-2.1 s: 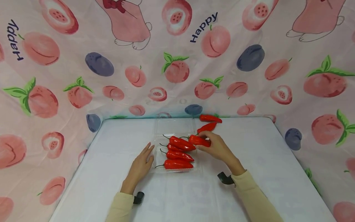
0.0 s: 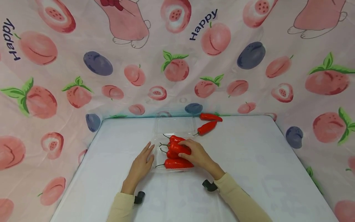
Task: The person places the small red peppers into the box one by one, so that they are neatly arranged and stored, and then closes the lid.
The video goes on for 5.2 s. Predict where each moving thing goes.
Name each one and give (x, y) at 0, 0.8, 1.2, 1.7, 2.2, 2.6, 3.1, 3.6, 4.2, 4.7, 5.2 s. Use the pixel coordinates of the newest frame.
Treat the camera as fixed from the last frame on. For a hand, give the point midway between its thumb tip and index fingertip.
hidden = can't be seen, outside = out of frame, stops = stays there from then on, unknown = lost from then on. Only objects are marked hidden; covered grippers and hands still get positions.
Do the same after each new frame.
right hand: (180, 150) (180, 151) (180, 149) (181, 146) (185, 144) (188, 142) (194, 139) (201, 134) (205, 130) stops

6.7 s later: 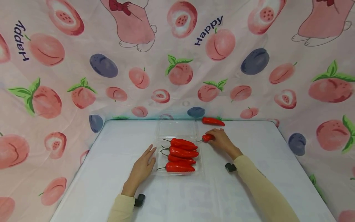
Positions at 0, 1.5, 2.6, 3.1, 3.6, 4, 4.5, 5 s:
small red pepper: (210, 138) (217, 141) (210, 139) (204, 143) (200, 145) (194, 147) (189, 150) (183, 152)
right hand: (209, 138) (217, 141) (208, 140) (203, 144) (197, 145) (192, 148) (187, 150) (182, 153)

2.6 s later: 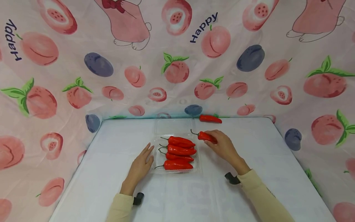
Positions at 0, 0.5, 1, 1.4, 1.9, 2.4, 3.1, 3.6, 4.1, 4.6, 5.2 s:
small red pepper: (207, 137) (202, 141) (198, 142) (192, 145) (186, 147) (180, 150) (178, 155) (177, 157) (177, 158) stops
right hand: (206, 138) (200, 141) (194, 143) (189, 146) (185, 148) (180, 151) (177, 155) (176, 158) (177, 156) (182, 149) (192, 141)

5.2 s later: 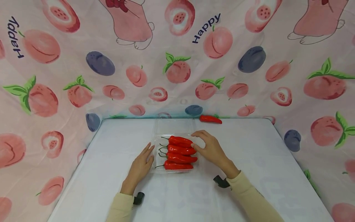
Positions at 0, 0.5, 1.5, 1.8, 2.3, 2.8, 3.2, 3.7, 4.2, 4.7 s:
right hand: (193, 141) (201, 135) (209, 123) (210, 122) (211, 120) (210, 120) (209, 119) (209, 120) (211, 123) (213, 124)

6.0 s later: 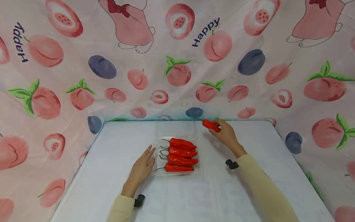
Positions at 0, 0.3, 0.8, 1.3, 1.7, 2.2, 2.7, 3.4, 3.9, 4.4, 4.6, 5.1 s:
small red pepper: (211, 126) (210, 127) (207, 128) (203, 131) (198, 135) (193, 142) (189, 147) (183, 155) (181, 159) (179, 162) (179, 164) (179, 166)
right hand: (212, 126) (210, 127) (207, 128) (203, 131) (199, 135) (194, 142) (189, 147) (183, 155) (180, 159) (178, 163) (178, 165) (179, 166)

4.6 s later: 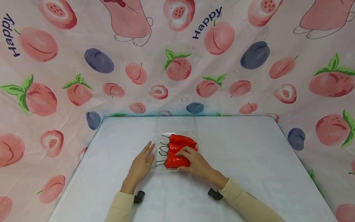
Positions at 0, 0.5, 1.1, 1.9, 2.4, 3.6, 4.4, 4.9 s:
right hand: (178, 162) (179, 163) (181, 162) (189, 148) (199, 133) (203, 125) (199, 126) (197, 126)

